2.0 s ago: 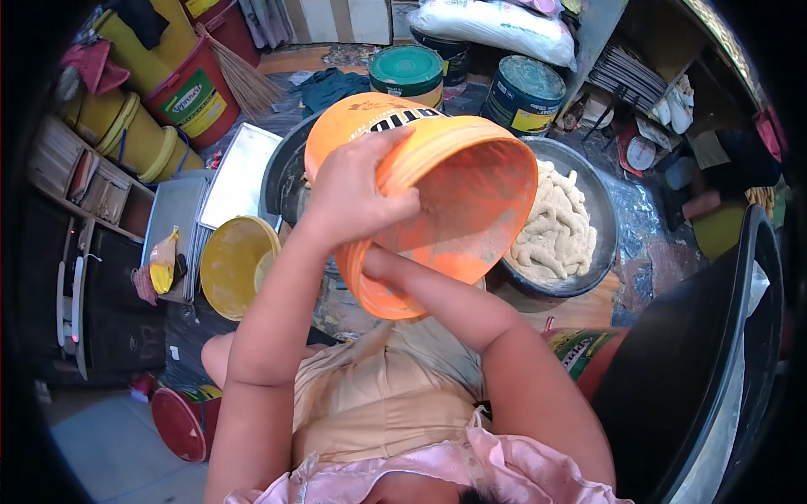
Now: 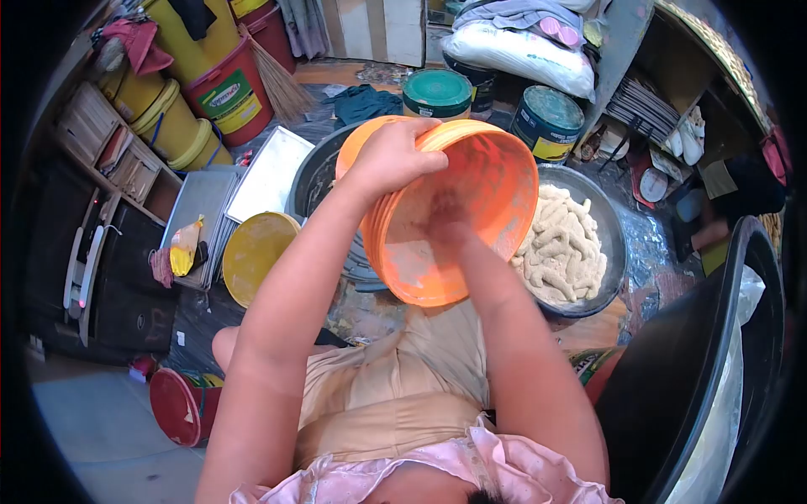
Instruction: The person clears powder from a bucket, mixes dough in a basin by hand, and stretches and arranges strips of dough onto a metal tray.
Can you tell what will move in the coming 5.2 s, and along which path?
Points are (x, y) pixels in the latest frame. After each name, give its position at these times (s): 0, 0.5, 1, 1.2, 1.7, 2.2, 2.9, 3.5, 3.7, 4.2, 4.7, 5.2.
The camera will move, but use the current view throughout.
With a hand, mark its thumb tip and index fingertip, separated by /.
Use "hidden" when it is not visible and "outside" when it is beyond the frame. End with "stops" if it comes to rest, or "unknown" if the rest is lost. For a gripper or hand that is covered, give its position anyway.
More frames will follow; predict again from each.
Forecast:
orange plastic bucket: (438, 205) (450, 198) (475, 191) (480, 193) (455, 187) (439, 181) (444, 178) (442, 181) (446, 182) (466, 170) (428, 177) (434, 180)
left hand: (438, 161)/(434, 125) (456, 185)/(458, 136) (465, 192)/(472, 139) (481, 193)/(489, 139) (494, 152)/(472, 135) (464, 145)/(442, 117) (469, 144)/(445, 113) (468, 148)/(455, 124) (477, 149)/(460, 120) (539, 196)/(522, 167) (502, 158)/(477, 142) (504, 166)/(482, 135)
right hand: (421, 219)/(422, 194) (359, 220)/(351, 208) (439, 186)/(439, 170) (418, 217)/(417, 202) (369, 228)/(368, 217) (572, 198)/(575, 199) (563, 216)/(560, 217) (606, 200)/(599, 196) (511, 206)/(497, 199) (410, 232)/(415, 217) (462, 230)/(462, 224) (609, 218)/(613, 214)

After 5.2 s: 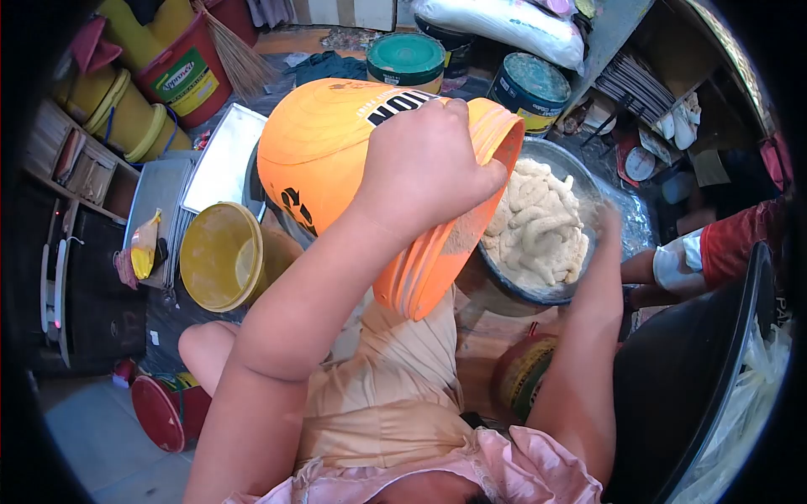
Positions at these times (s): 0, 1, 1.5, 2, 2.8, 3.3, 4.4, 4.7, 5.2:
orange plastic bucket: (385, 183) (381, 188) (385, 194) (375, 185) (368, 186) (370, 187) (413, 206) (413, 210) (426, 218)
left hand: (479, 165)/(451, 119) (417, 153)/(401, 96) (408, 164)/(399, 100) (448, 164)/(425, 110) (461, 162)/(424, 110) (445, 160)/(410, 105) (423, 173)/(417, 104) (408, 174)/(401, 106) (433, 214)/(435, 128)
right hand: (595, 204)/(600, 198) (433, 229)/(464, 191) (347, 210)/(344, 189) (327, 243)/(327, 224) (566, 167)/(564, 164) (580, 200)/(593, 191) (373, 237)/(399, 207) (321, 219)/(314, 210) (315, 193)/(302, 181)

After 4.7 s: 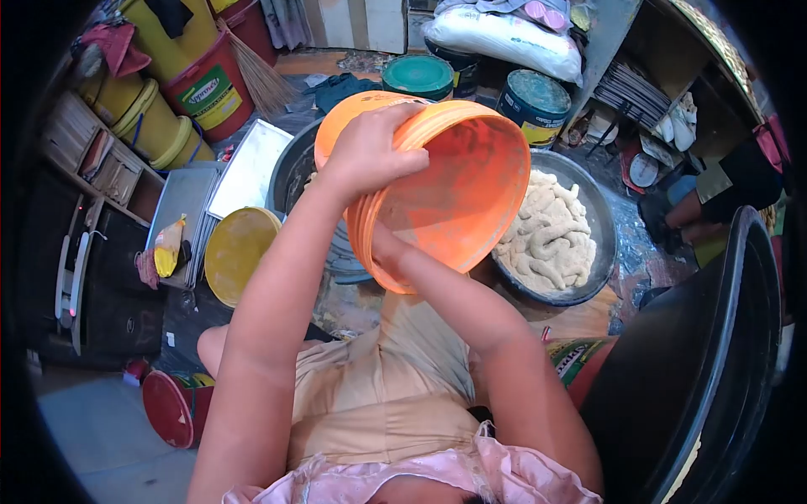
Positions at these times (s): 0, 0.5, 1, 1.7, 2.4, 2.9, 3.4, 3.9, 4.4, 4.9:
orange plastic bucket: (426, 189) (438, 190) (441, 180) (429, 183) (408, 180) (417, 115) (578, 95) (602, 122) (480, 77) (142, 240)
left hand: (422, 158)/(415, 109) (442, 185)/(441, 123) (457, 185)/(462, 119) (460, 155)/(442, 107) (429, 141)/(414, 103) (460, 121)/(443, 71) (535, 163)/(561, 116) (354, 261)/(352, 222) (303, 306)/(289, 276) (160, 372)/(153, 350)
right hand: (348, 206)/(340, 203) (344, 182)/(331, 176) (409, 187)/(417, 175) (395, 217)/(397, 210) (537, 185)/(547, 172) (565, 206)/(559, 207) (639, 180)/(639, 152) (640, 208)/(640, 184) (578, 139)/(565, 113) (124, 223)/(130, 213)

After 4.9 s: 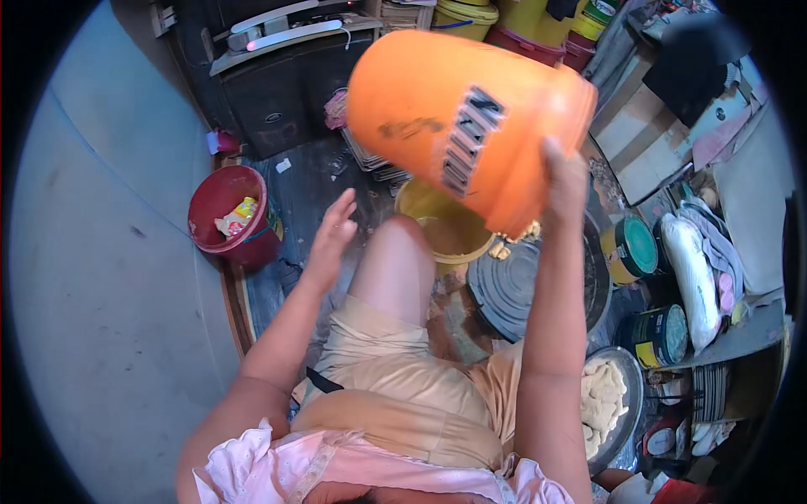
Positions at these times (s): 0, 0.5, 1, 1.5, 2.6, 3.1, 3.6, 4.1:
orange plastic bucket: (469, 130) (333, 186) (321, 190) (323, 185) (323, 185) (323, 195) (324, 187) (386, 176)
left hand: (348, 222)/(349, 193) (281, 253)/(314, 238) (294, 245)/(318, 248) (345, 251)/(343, 239) (353, 189)/(346, 190) (313, 234)/(310, 235) (319, 247)/(311, 234) (340, 257)/(328, 223)
right hand: (547, 140)/(536, 130) (331, 261)/(325, 254) (336, 252)/(328, 239) (509, 223)/(515, 210) (559, 335)/(561, 327) (551, 332)/(553, 324) (551, 323)/(553, 315) (557, 324)/(559, 317)

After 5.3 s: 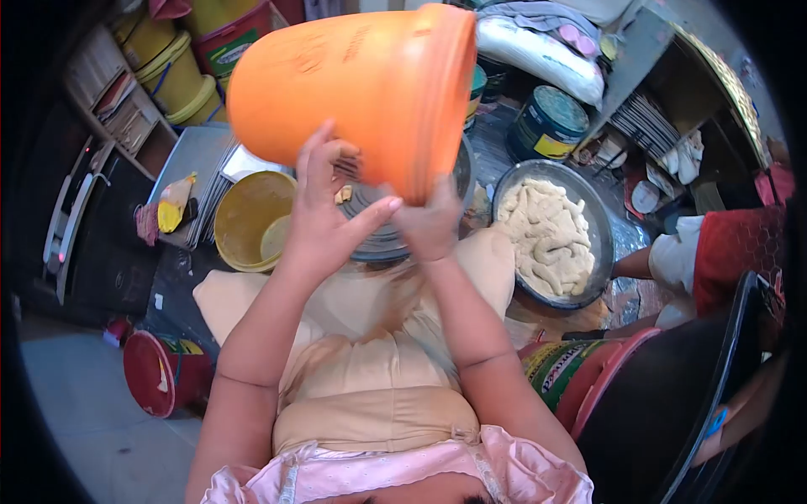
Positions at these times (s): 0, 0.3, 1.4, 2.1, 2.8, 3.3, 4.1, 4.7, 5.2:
orange plastic bucket: (356, 101) (559, 108) (350, 62) (169, 291) (187, 290) (179, 293) stops
dark basin of dough strips: (551, 234) (551, 234) (551, 234) (551, 234) (551, 234) (550, 234) (532, 259) (528, 255) (527, 253)
left hand: (388, 202)/(350, 147) (403, 221)/(378, 171) (290, 250)/(273, 214) (165, 345)/(161, 340) (179, 307)/(168, 307) (516, 249)/(526, 229) (490, 252)/(488, 243) (481, 248)/(478, 245) (487, 246)/(480, 240)
right hand: (385, 187)/(410, 164) (607, 200)/(632, 184) (418, 119)/(460, 84) (190, 328)/(185, 329) (445, 187)/(449, 173) (504, 261)/(504, 261) (492, 316)/(491, 315) (502, 251)/(508, 255) (500, 239)/(503, 243)

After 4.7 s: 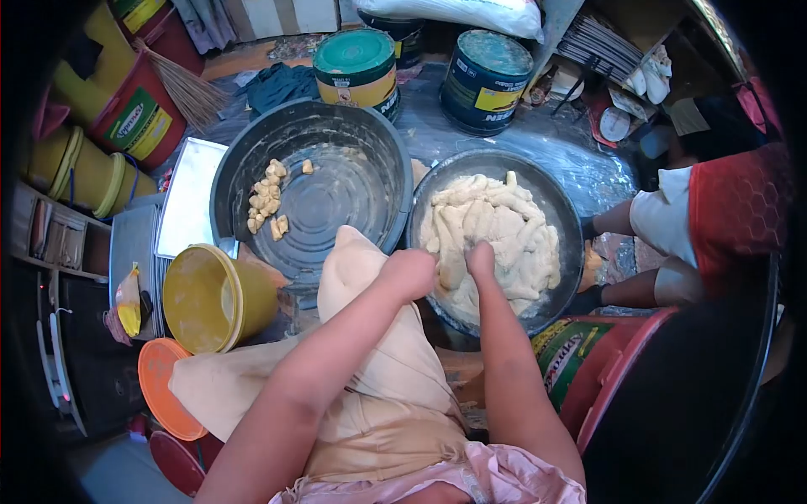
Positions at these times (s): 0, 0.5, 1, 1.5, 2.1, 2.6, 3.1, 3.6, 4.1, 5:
dark basin of dough strips: (496, 243) (494, 240) (495, 242) (498, 226) stops
rectangular metal tray: (193, 198) (193, 198) (193, 198) (193, 198) (193, 198) (193, 198) (193, 198) (198, 199) (133, 193) (214, 302)
left hand: (430, 276)/(426, 270) (435, 274)/(425, 266) (433, 278)/(423, 268) (426, 276)/(432, 253) (216, 327)/(214, 311) (172, 288)/(162, 288) (165, 262)/(172, 269) (157, 234)/(165, 239) (86, 236)/(98, 240) (206, 401)/(213, 386)
right hand: (464, 247)/(472, 247) (460, 229)/(464, 231) (454, 247)/(454, 246) (425, 282)/(421, 266) (224, 333)/(194, 321) (259, 308)/(243, 293) (275, 298)/(264, 280) (291, 291)/(283, 270) (277, 298)/(267, 276) (311, 311)/(296, 290)

